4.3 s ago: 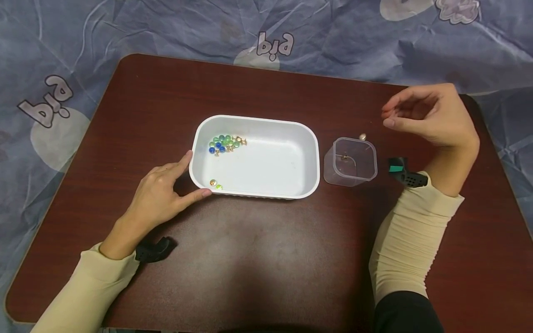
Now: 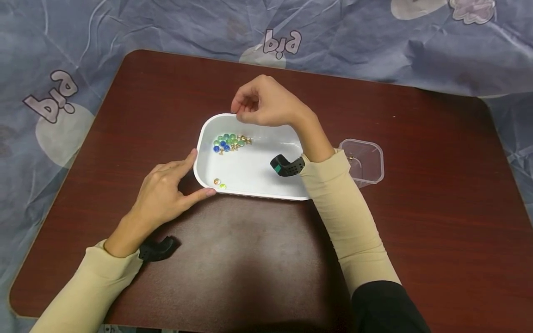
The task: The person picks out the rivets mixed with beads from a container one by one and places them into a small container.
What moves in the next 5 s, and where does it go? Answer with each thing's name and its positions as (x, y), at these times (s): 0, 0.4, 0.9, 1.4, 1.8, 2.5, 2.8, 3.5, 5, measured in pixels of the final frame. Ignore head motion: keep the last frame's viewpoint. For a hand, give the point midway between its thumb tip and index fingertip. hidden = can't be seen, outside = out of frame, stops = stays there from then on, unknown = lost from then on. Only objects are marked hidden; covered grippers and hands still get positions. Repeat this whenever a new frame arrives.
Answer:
small gold rivet: (221, 152) (221, 152) (221, 152) (221, 152) (220, 151) (220, 151) (220, 148) (222, 145) (230, 139)
right hand: (245, 115) (234, 132) (230, 143) (224, 147) (224, 152) (225, 150) (226, 147) (230, 144) (237, 140)

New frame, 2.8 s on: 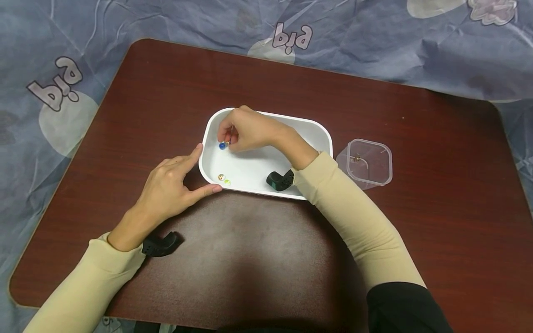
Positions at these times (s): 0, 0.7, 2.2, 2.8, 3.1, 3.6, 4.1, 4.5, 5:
small gold rivet: (227, 144) (230, 141) (239, 135) (243, 125) (247, 121) (258, 119) (282, 117) (301, 114) (341, 106)
right hand: (233, 143) (237, 140) (245, 136) (247, 126) (251, 121) (264, 121) (288, 120) (308, 115) (347, 109)

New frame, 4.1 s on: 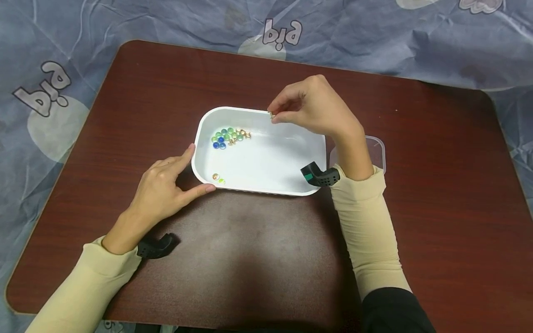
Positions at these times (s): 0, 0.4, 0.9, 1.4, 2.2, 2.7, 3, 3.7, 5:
small gold rivet: (272, 115) (291, 110) (330, 101) (350, 106) (381, 111) (395, 113) (398, 115) (347, 159) (347, 159)
right hand: (277, 117) (298, 112) (336, 104) (358, 109) (389, 117) (402, 118) (407, 119) (404, 117) (364, 110)

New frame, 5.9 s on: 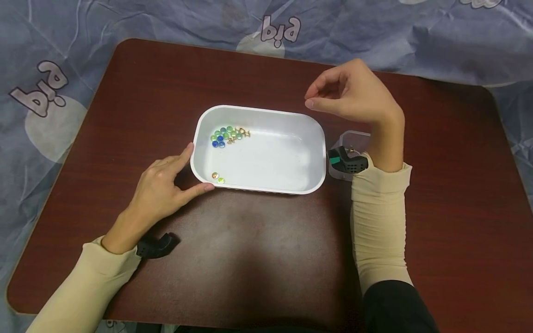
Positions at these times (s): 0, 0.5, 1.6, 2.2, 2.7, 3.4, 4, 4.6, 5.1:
right hand: (314, 103) (283, 94) (241, 126) (240, 137) (240, 139) (240, 141) (238, 141) (244, 144) (242, 145)

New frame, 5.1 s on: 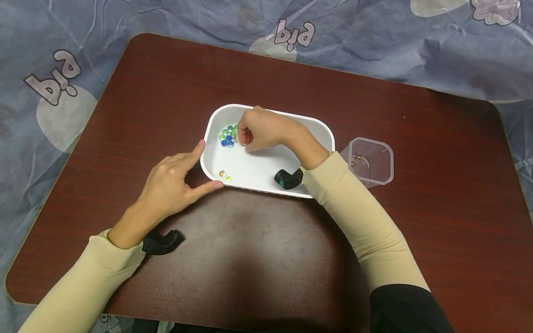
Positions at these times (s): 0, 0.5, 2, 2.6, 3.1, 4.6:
small gold rivet: hidden (245, 140) (257, 120) (294, 121) (316, 122) (390, 118)
right hand: (253, 145) (252, 140) (264, 122) (301, 124) (326, 123) (394, 121)

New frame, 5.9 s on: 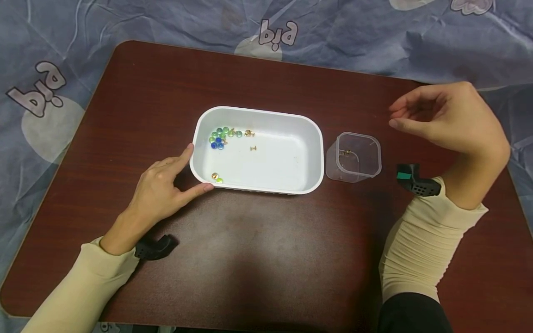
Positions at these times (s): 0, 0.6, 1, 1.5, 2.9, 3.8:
right hand: (401, 119) (397, 119) (389, 116) (372, 112) (321, 102) (273, 117)

